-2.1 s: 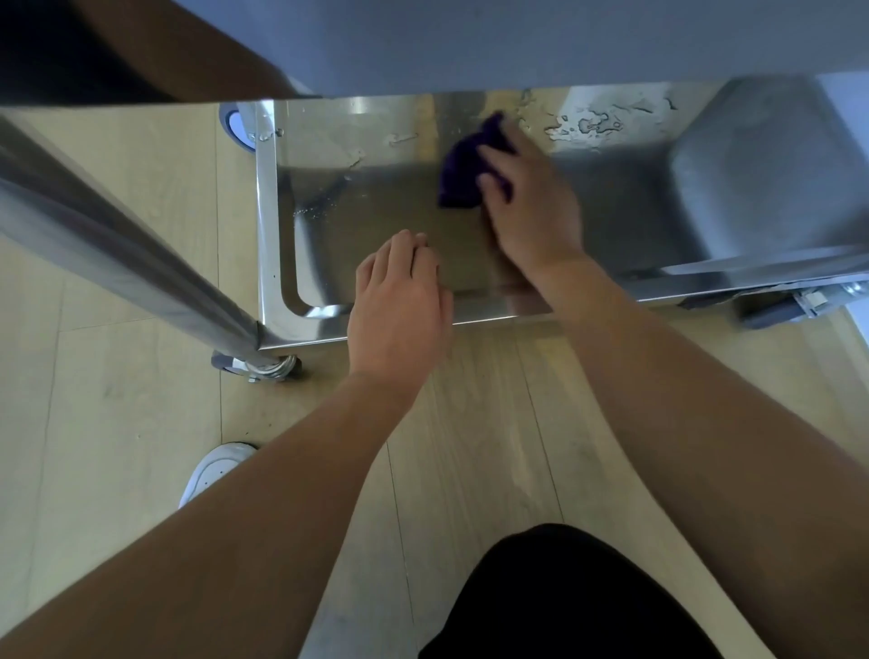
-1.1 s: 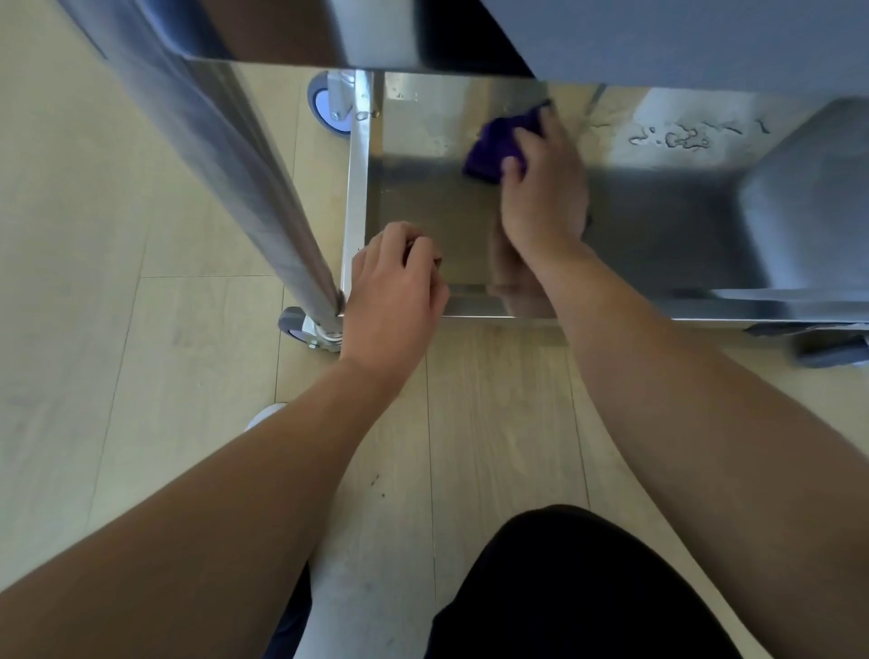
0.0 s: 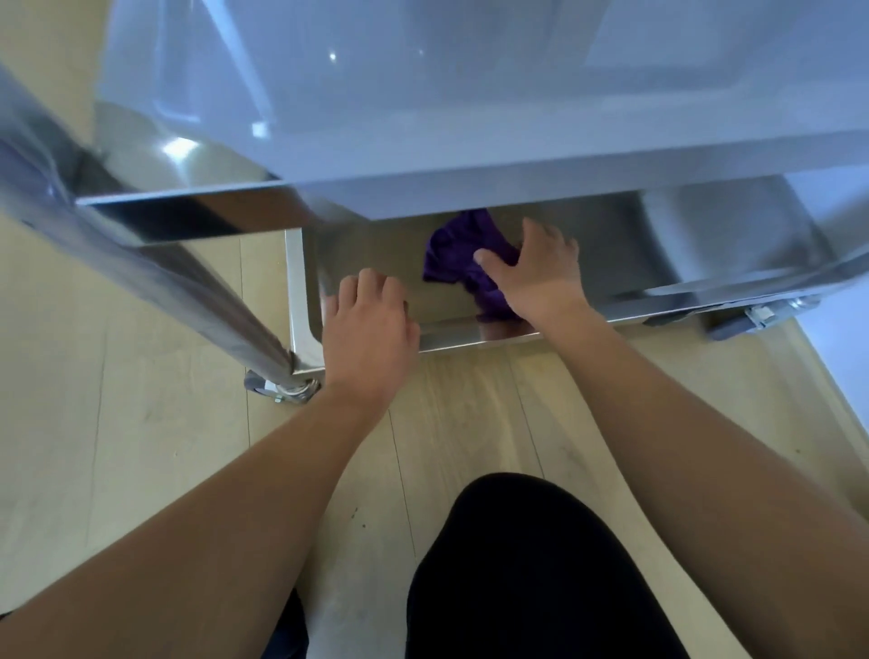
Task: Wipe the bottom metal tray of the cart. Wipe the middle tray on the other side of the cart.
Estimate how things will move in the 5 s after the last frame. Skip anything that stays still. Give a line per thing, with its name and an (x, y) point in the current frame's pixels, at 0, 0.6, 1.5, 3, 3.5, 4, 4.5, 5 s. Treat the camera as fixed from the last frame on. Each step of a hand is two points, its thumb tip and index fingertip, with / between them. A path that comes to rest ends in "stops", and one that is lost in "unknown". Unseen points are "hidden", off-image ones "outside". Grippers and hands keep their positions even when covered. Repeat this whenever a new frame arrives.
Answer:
purple cloth: (467, 250) (507, 293) hidden hidden hidden hidden hidden hidden
left hand: (398, 311)/(393, 299) (495, 291)/(493, 303) unknown
right hand: (482, 252)/(518, 236) (506, 285)/(529, 289) unknown

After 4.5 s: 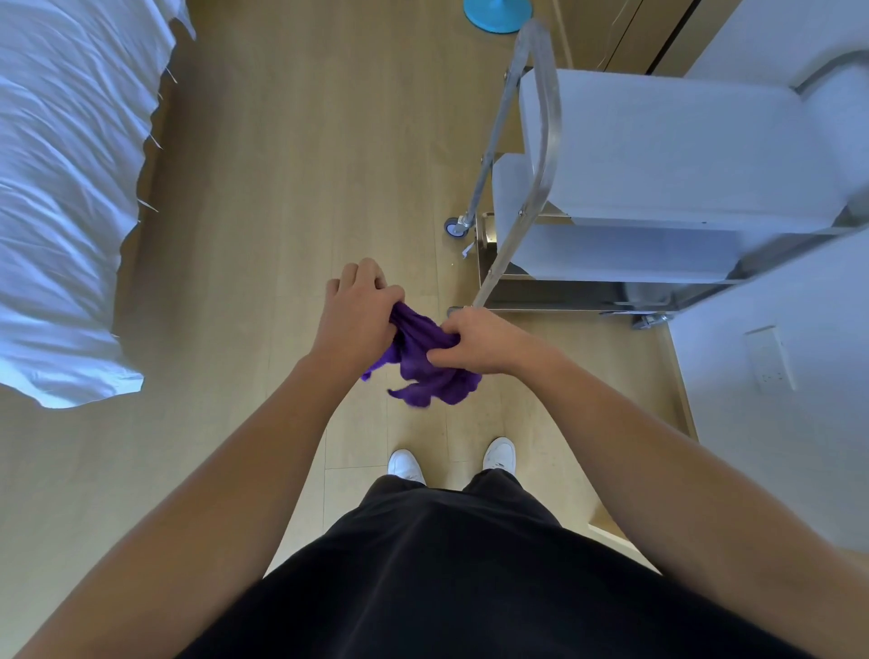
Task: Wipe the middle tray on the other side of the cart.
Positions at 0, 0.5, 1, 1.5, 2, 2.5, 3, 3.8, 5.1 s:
purple cloth: (424, 356) (460, 363) (459, 326) (437, 335) (418, 328) (425, 315) (424, 316) (426, 335) (404, 317)
left hand: (384, 314)/(394, 299) (444, 336)/(448, 320) (435, 353)/(416, 346) (407, 309)/(396, 308) (427, 306)/(425, 306) (393, 309)/(383, 320) (347, 296)/(364, 274) (418, 328)/(430, 323) (395, 323)/(373, 273)
right hand: (430, 357)/(451, 362) (430, 297)/(446, 302) (456, 297)/(464, 294) (463, 301)/(463, 319) (447, 324)/(441, 320) (454, 301)/(462, 283) (487, 287)/(478, 287) (421, 286)/(431, 315) (394, 316)/(415, 257)

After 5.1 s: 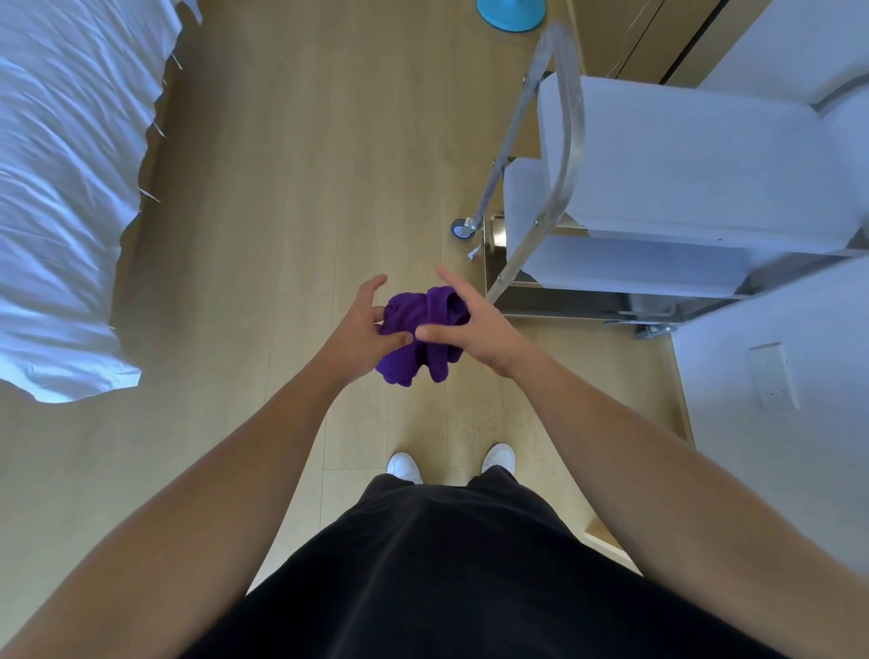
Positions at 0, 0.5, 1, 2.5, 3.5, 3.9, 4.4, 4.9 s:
purple cloth: (422, 332) (403, 280) (431, 133) outside (643, 34) (618, 108) (602, 173) (603, 177)
left hand: (413, 337)/(391, 284) (388, 270)/(384, 258) (382, 135)/(377, 118) outside (675, 9)/(671, 19) (637, 94)/(635, 107) (626, 154)/(628, 162) (623, 168)/(626, 171)
right hand: (414, 332)/(436, 270) (410, 285)/(418, 276) (445, 138)/(436, 132) outside (633, 29)/(646, 42) (610, 100)/(615, 114) (602, 160)/(602, 178) (606, 172)/(608, 184)

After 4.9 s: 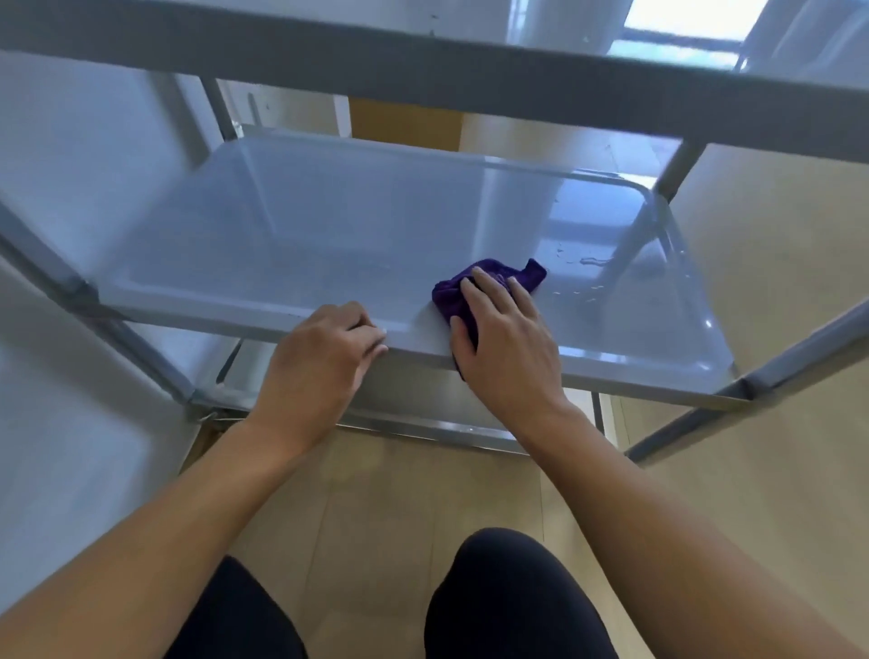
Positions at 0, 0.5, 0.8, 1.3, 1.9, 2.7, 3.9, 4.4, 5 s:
purple cloth: (481, 291) (537, 279) (508, 284) (664, 311) (647, 291) (692, 262) (542, 207) (568, 226) (553, 265)
left hand: (379, 349)/(373, 341) (404, 355)/(400, 351) (404, 357)/(395, 355) (562, 344)/(550, 348) (565, 345)/(553, 347) (551, 328)/(544, 332) (546, 317)/(536, 323) (552, 319)/(540, 324) (413, 321)/(410, 328)
right hand: (458, 317)/(466, 280) (511, 302)/(516, 272) (509, 305)/(505, 271) (664, 320)/(670, 288) (636, 302)/(655, 277) (692, 263)/(693, 247) (542, 218)/(534, 197) (563, 244)/(560, 213) (550, 283)/(547, 249)

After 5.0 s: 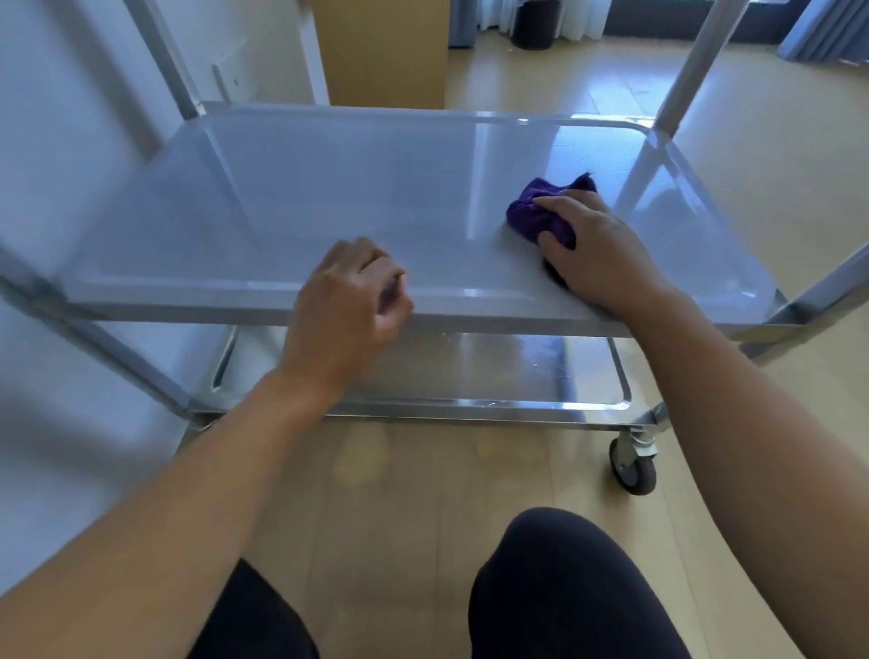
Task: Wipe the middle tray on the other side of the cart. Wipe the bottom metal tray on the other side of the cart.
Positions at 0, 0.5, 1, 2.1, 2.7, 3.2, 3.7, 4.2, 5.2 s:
purple cloth: (546, 212) (324, 221) (242, 211) (150, 233) (222, 273) (363, 388) (477, 361) (534, 346) (555, 313)
left hand: (392, 278)/(389, 287) (324, 289)/(324, 289) (188, 299)/(198, 292) (190, 301)/(197, 286) (212, 346)/(209, 347) (294, 401)/(289, 403) (444, 396)/(437, 393) (459, 394)/(454, 394) (460, 394)/(457, 390)
right hand: (544, 232)/(538, 195) (318, 241)/(308, 205) (232, 231)/(221, 199) (166, 255)/(130, 233) (232, 292)/(207, 261) (374, 401)/(352, 382) (468, 383)/(468, 353) (506, 354)/(515, 331) (547, 318)/(554, 303)

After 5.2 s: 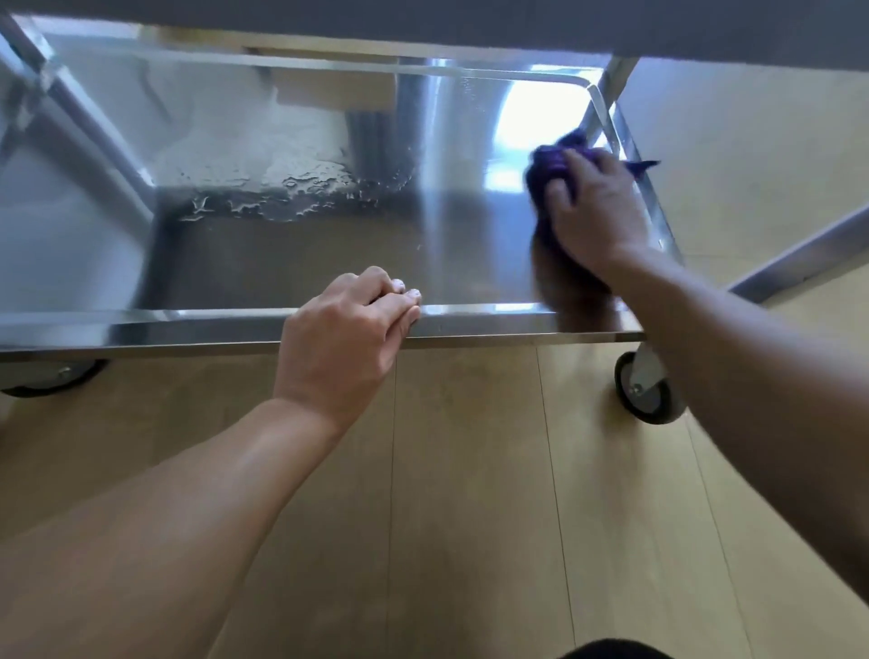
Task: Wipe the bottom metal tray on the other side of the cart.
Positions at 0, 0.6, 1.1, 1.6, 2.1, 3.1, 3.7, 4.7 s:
purple cloth: (568, 171) (380, 171) (467, 208) (392, 218) (384, 184) (315, 161) (103, 194) (276, 131)
left hand: (413, 302)/(409, 297) (415, 297)/(411, 294) (411, 304)/(402, 308) (361, 262)/(354, 282) (311, 288)/(311, 297) (179, 307)/(183, 296) (168, 309)/(174, 293) (168, 306)/(178, 285)
right hand: (556, 179)/(565, 157) (381, 180)/(371, 153) (446, 225)/(454, 190) (415, 217)/(400, 186) (439, 154)/(432, 186) (328, 173)/(318, 148) (126, 205)/(97, 180) (286, 140)/(276, 117)

